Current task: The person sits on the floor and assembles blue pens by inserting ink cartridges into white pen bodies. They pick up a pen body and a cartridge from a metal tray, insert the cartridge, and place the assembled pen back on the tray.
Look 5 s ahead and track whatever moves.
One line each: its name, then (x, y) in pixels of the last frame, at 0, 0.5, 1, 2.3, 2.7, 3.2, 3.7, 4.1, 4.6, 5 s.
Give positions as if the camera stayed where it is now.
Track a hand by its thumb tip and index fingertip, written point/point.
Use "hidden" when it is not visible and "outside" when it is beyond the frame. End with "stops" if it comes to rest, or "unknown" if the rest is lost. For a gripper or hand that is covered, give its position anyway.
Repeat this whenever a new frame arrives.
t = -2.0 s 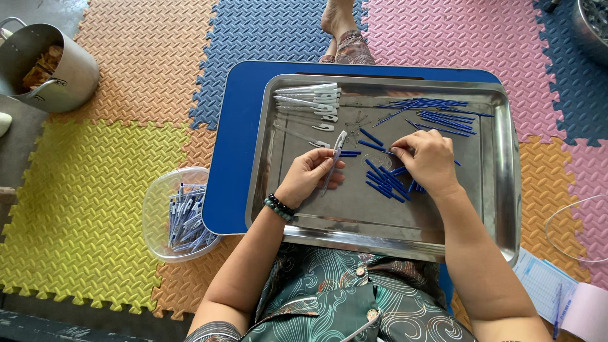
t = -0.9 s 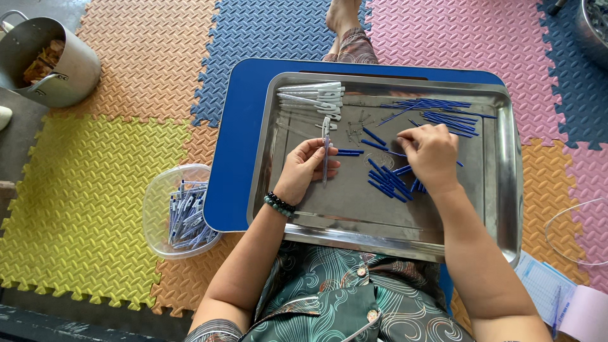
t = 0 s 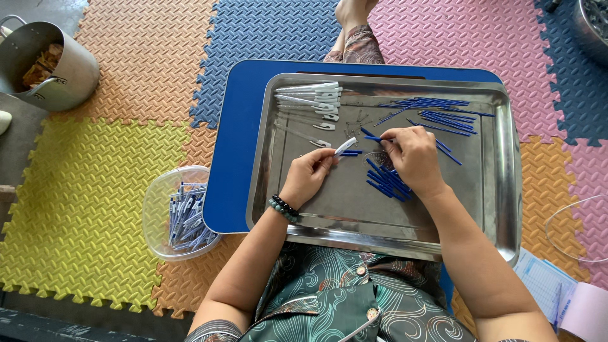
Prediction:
white pen body with clip: (337, 152) (341, 155) (347, 163) (349, 165) (348, 165) (348, 165) (347, 163) (250, 131) hidden hidden
short blue pen tube: (375, 140) (373, 145) (372, 156) hidden hidden hidden hidden hidden hidden hidden
left hand: (331, 159)/(337, 153) (333, 161)/(340, 156) (335, 166)/(344, 160) (337, 168)/(344, 163) (337, 168)/(346, 163) (338, 169)/(346, 164) (337, 167)/(343, 161) (245, 145)/(247, 132) (191, 180)/(189, 175) (301, 145)/(308, 141)
right hand: (382, 142)/(382, 141) (381, 145)/(382, 144) (377, 158)/(380, 152) (373, 162)/(370, 158) (373, 161)/(370, 158) (373, 162)/(369, 160) (374, 158)/(373, 153) (406, 134)/(408, 134) (379, 127)/(380, 124) (375, 131)/(379, 128)

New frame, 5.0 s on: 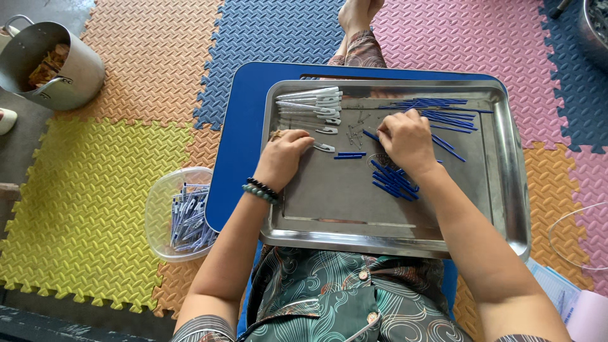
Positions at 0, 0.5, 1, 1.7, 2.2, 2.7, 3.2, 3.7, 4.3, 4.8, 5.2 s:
white pen body with clip: (314, 145) (339, 142) (349, 160) (350, 161) (342, 154) (349, 160) (353, 168) stops
thin blue ink cartridge: hidden hidden hidden hidden (401, 159) (385, 148) (381, 154) (388, 150) (384, 151) (377, 155) hidden
left hand: (304, 147)/(312, 143) (329, 151)/(337, 143) (340, 166)/(347, 160) (341, 167)/(347, 161) (336, 161)/(343, 156) (342, 168)/(348, 162) (344, 175)/(352, 169) (346, 176)/(354, 172) stops
right hand: (378, 134)/(382, 131) (379, 143)/(376, 140) (375, 148)/(374, 145) (370, 154)/(367, 149) (406, 161)/(408, 158) (384, 149)/(385, 148) (385, 150)/(387, 149) (382, 149)/(387, 130) (390, 140)/(395, 139) (375, 149)/(376, 151) (370, 159)/(368, 154)

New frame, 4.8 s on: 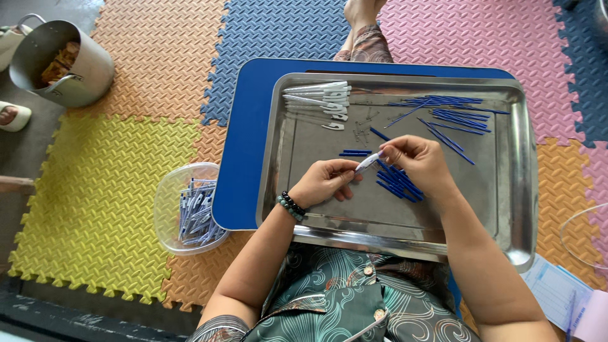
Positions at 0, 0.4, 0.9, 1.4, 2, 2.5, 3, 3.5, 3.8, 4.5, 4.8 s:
white pen body with clip: (360, 167) (358, 168) (356, 169) (357, 172) (356, 172) (345, 159) (348, 162) (351, 167) stops
left hand: (353, 174)/(361, 168) (353, 175)/(360, 166) (351, 177)/(358, 167) (350, 179)/(359, 170) (350, 180)/(359, 171) (339, 166)/(347, 156) (341, 169)/(350, 158) (342, 173)/(351, 163) stops
right hand: (381, 145)/(382, 148) (375, 155)/(373, 150) (370, 158)/(367, 153) (378, 141)/(364, 137) (376, 148)/(378, 147) (376, 154)/(378, 151) (379, 146)/(382, 143) (370, 155)/(369, 148) stops

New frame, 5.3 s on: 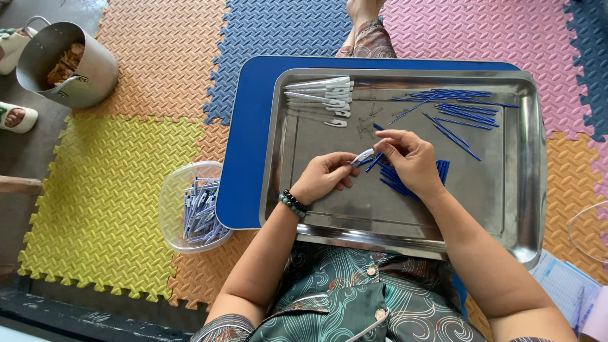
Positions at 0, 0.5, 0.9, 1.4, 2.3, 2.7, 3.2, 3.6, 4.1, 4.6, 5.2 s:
white pen body with clip: (355, 161) (356, 161) (356, 159) (351, 154) (348, 154) (348, 154) (348, 155) (346, 156) (346, 155) (345, 150) (353, 158)
thin blue ink cartridge: hidden hidden hidden hidden (421, 131) (420, 126) (421, 128) (420, 128) (421, 130) (404, 130) (382, 145)
left hand: (348, 168)/(358, 159) (349, 168)/(358, 157) (351, 166)/(358, 155) (348, 160)/(355, 147) (343, 160)/(350, 148) (343, 161)/(349, 148) (342, 162)/(348, 150) (342, 163)/(348, 150) (341, 162)/(346, 149) (341, 157)/(348, 144) (344, 165)/(354, 153)
right hand: (376, 143)/(374, 132) (374, 144)/(371, 130) (380, 138)/(383, 126) (395, 128)/(400, 116) (427, 133)/(435, 131) (426, 130)/(435, 131) (426, 131)/(434, 132) (425, 131)/(432, 130) (427, 130)/(436, 131) (395, 136)/(392, 129) (387, 141)/(389, 138)

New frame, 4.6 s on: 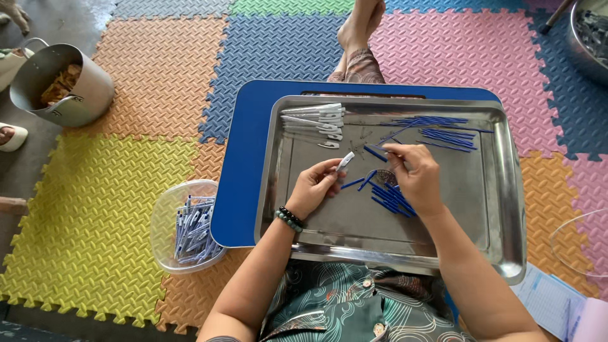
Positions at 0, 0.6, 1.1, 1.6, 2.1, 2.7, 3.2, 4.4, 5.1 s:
white pen body with clip: (339, 167) (347, 174) (350, 176) (354, 180) (356, 179) (345, 168) (351, 173) (352, 180) (212, 171)
thin blue ink cartridge: (395, 148) (381, 160) (383, 162) (394, 158) (409, 146) (432, 150) stops
left hand: (336, 174)/(342, 161) (338, 181)/(348, 170) (341, 184)/(351, 172) (346, 186)/(356, 176) (349, 187)/(358, 173) (339, 176)/(346, 162) (342, 181)/(352, 169) (346, 187)/(353, 178) (209, 179)/(210, 169)
right hand: (386, 154)/(384, 148) (379, 158)/(380, 156) (373, 163)/(372, 160) (390, 151)/(392, 147) (431, 131)/(429, 128) (387, 152)/(388, 150) (384, 156)/(385, 155) (372, 168)/(376, 173) (351, 176)/(348, 174)

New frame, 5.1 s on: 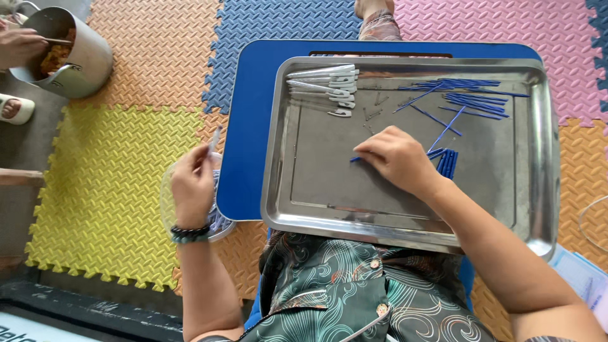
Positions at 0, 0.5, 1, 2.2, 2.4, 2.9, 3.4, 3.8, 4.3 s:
thin blue ink cartridge: (447, 129) (447, 129) (447, 129) (447, 129) (447, 129) (447, 129) (447, 129) (441, 138) (417, 135)
bunch of white pen bodies: (327, 82) (327, 82) (326, 101) (316, 132) stops
white pen body with clip: hidden hidden hidden (319, 157) (363, 150) (366, 165) (368, 168) (365, 169) (363, 175)
left hand: (209, 158)/(208, 146) (269, 123)/(274, 108) (341, 104)/(338, 82) (329, 130)/(331, 120) (360, 149)/(368, 145) (361, 164)/(368, 160) (363, 167)/(373, 162) (362, 167)/(371, 151) (363, 168)/(375, 157)
right hand: (360, 153)/(358, 150) (302, 157)/(307, 158) (393, 161)/(393, 155) (382, 166)/(381, 165) (396, 133)/(399, 132) (386, 153)/(384, 152) (396, 146)/(395, 139) (438, 127)/(449, 128) (425, 125)/(445, 105)

